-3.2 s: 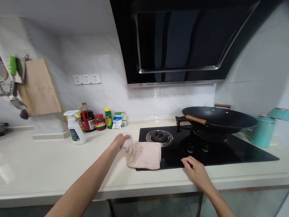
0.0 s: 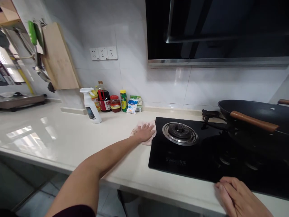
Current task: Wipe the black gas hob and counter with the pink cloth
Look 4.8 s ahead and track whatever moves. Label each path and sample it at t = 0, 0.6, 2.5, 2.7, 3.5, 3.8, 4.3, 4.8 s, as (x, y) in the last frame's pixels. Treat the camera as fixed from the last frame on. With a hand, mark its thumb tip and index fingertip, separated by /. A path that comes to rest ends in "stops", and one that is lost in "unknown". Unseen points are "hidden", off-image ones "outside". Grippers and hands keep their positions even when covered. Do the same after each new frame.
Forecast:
pink cloth: (145, 133) (161, 182) (90, 156) (97, 141) (128, 182) (120, 176) (145, 147) (161, 157)
left hand: (155, 130)/(154, 126) (186, 213)/(189, 193) (102, 147)/(93, 142) (110, 131)/(101, 130) (136, 186)/(141, 166) (127, 175)/(131, 162) (146, 132)/(146, 131) (182, 169)/(177, 152)

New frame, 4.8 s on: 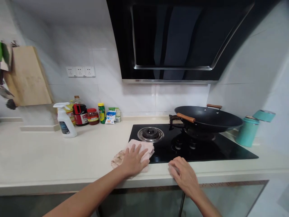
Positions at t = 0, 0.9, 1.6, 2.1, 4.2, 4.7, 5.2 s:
pink cloth: (135, 156) (154, 157) (168, 133) (141, 126) (164, 130) (154, 126) (145, 127)
left hand: (149, 160)/(147, 150) (137, 143)/(137, 144) (139, 149)/(138, 146) (139, 147)/(138, 148) (136, 145)/(137, 144) (136, 146)/(137, 145) (133, 137)/(133, 133)
right hand: (172, 166)/(170, 167) (153, 151)/(150, 151) (167, 133)/(168, 130) (140, 127)/(143, 125) (163, 132)/(163, 130) (150, 124)/(154, 123) (143, 129)/(144, 128)

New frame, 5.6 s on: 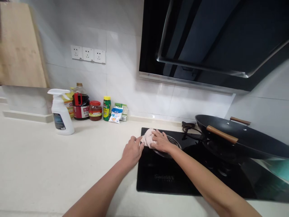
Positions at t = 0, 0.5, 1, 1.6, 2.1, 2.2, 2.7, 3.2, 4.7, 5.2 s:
pink cloth: (149, 138) (183, 169) (183, 169) (183, 169) (183, 169) (183, 169) (183, 169) (183, 169) hidden (204, 158)
left hand: (142, 143)/(142, 138) (145, 144)/(145, 144) (147, 147)/(147, 149) (149, 150)/(147, 152) (148, 150)/(148, 152) (148, 149)/(148, 151) (148, 151)/(148, 151) (150, 156)/(149, 152) stops
right hand: (150, 145)/(150, 143) (185, 168)/(193, 169) (166, 136)/(167, 136) (162, 136)/(163, 135) (167, 132)/(169, 132) (171, 131)/(173, 136) (255, 206)/outside outside unknown

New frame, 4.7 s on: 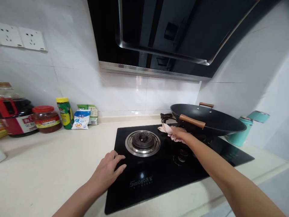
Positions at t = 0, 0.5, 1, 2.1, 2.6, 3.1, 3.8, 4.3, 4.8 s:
pink cloth: hidden (181, 147) (168, 139) (211, 165) (191, 142) (175, 136) (133, 127) (118, 151) (143, 192)
left hand: (124, 164)/(125, 159) (123, 163)/(125, 159) (124, 163)/(125, 158) (124, 162)/(125, 156) (124, 162)/(125, 157) (124, 162)/(126, 157) (122, 162)/(125, 157) (102, 145)/(103, 139) (103, 146)/(106, 142)

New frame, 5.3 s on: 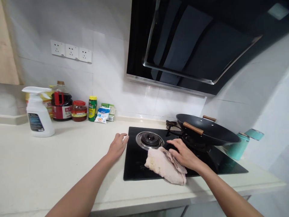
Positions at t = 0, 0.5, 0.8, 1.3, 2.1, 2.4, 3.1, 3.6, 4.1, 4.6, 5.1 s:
pink cloth: (166, 165) (164, 159) (168, 149) (160, 133) (129, 148) (146, 169) (164, 160) (166, 154) (202, 175) (193, 157) (187, 153)
left hand: (127, 137)/(127, 136) (131, 141)/(131, 145) (133, 144)/(134, 148) (132, 145)/(133, 145) (121, 136)/(121, 134) (123, 136)/(124, 137) (131, 140)/(131, 143) (131, 141)/(130, 144) (133, 143)/(131, 146) (134, 144)/(133, 147) (136, 144)/(134, 147)
right hand: (169, 154)/(165, 145) (162, 153)/(161, 152) (165, 144)/(164, 143) (155, 130)/(156, 130) (128, 154)/(126, 151) (150, 181)/(144, 175) (167, 164)/(165, 161) (165, 155)/(165, 153) (199, 163)/(198, 169) (191, 145)/(190, 151) (186, 143)/(187, 146)

